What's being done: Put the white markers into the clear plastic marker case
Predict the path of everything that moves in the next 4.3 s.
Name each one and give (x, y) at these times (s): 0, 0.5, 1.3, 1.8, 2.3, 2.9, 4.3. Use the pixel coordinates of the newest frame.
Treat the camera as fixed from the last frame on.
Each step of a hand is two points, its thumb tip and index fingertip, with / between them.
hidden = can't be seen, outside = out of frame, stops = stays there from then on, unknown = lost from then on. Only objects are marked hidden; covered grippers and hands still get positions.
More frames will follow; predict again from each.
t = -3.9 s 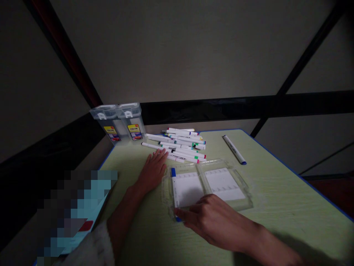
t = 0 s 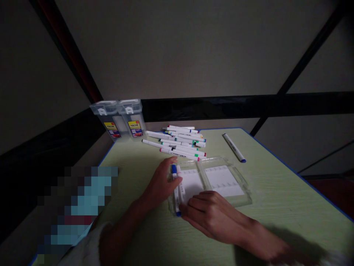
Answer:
left hand: (177, 178)/(178, 160) (177, 180)/(178, 166) (182, 190)/(178, 165) (182, 190)/(178, 165) (183, 190)/(179, 166) (175, 164)/(175, 149) (161, 162)/(167, 156)
right hand: (184, 216)/(185, 216) (184, 215)/(184, 214) (198, 219)/(183, 199) (198, 218)/(184, 201) (197, 227)/(185, 203) (192, 217)/(183, 202) (190, 217)/(183, 202)

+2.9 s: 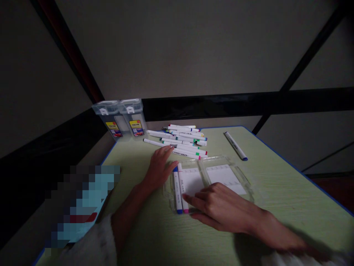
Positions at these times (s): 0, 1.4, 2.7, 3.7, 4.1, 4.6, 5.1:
long white marker with magenta ends: (182, 153) (180, 157) (180, 158) (177, 158) (177, 158) (173, 157) (175, 155)
left hand: (176, 162)/(176, 148) (163, 161)/(168, 155) (164, 161)/(169, 157) (163, 160)/(166, 158) (164, 157)/(164, 155) (162, 154)/(158, 154) (160, 152)/(156, 154)

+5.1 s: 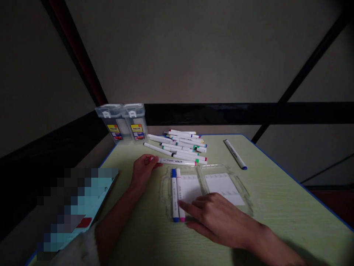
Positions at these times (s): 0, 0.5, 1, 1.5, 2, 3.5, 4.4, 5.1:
long white marker with magenta ends: (175, 161) (177, 164) (182, 171) (181, 174) (179, 181) (184, 191) stops
left hand: (160, 157)/(156, 159) (162, 158)/(159, 159) (165, 158)/(165, 159) (166, 159)/(166, 157) (166, 159)/(160, 159) (176, 170)/(178, 159) (179, 174)/(180, 163) (180, 176)/(179, 164)
right hand: (189, 224)/(180, 207) (194, 212)/(186, 200) (207, 187)/(199, 175) (204, 193)/(194, 183) (197, 205)/(188, 193) (187, 227)/(182, 209) (185, 228)/(180, 210) (186, 229)/(178, 211)

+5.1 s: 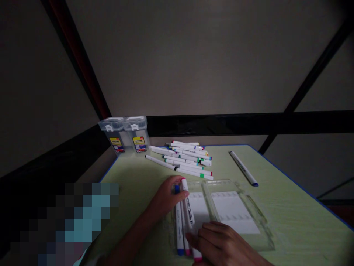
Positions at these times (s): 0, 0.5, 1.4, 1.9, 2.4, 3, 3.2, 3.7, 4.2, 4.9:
long white marker with magenta ends: (190, 216) (191, 215) (192, 216) (192, 216) (192, 194) (196, 187) (202, 176) (234, 166) stops
left hand: (186, 193)/(184, 179) (189, 194)/(186, 181) (187, 193)/(186, 181) (187, 192)/(186, 180) (174, 169)/(173, 163) (176, 174)/(172, 160) (177, 178)/(176, 164) (181, 184)/(183, 184) (180, 185)/(182, 184) (169, 188)/(178, 183)
right hand: outside/(185, 240) (195, 252)/(188, 241) (192, 248)/(189, 240) (191, 258)/(188, 240) (210, 225)/(192, 208) (216, 213)/(197, 200) (220, 203)/(206, 193) (239, 179)/(233, 175) (243, 180)/(236, 172) (251, 185)/(242, 175)

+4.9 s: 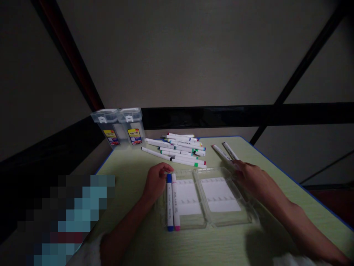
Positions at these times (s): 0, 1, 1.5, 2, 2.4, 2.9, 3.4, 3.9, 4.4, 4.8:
left hand: (164, 177)/(173, 172) (166, 175)/(172, 171) (164, 167)/(167, 165) (161, 166)/(165, 158) (161, 168)/(164, 156) (161, 168)/(164, 156) (161, 168)/(163, 157) (161, 169)/(164, 158) (160, 169)/(164, 158) (160, 169)/(165, 160)
right hand: (240, 172)/(232, 164) (242, 172)/(232, 165) (224, 181)/(212, 177) (194, 215)/(200, 225) stops

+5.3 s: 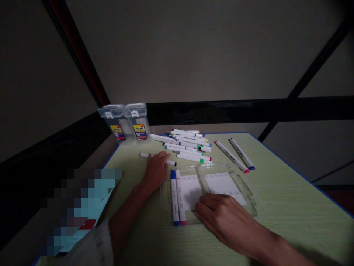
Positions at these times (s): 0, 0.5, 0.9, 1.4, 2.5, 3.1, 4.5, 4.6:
long white marker with dark ends: (158, 159) (158, 159) (158, 161) (159, 164) (188, 161) (191, 179) (185, 191) (185, 191)
left hand: (165, 164)/(171, 156) (149, 162)/(158, 155) (150, 163)/(158, 160) (151, 165)/(155, 164) (174, 166)/(179, 160) (187, 181)/(182, 162) (182, 168)/(181, 160) (181, 169)/(181, 161)
right hand: (198, 212)/(203, 221) (199, 212)/(204, 221) (199, 212)/(204, 221) (199, 212)/(204, 221) (213, 198)/(202, 189) (212, 197)/(205, 192) (193, 233)/(183, 211) (192, 233)/(183, 210)

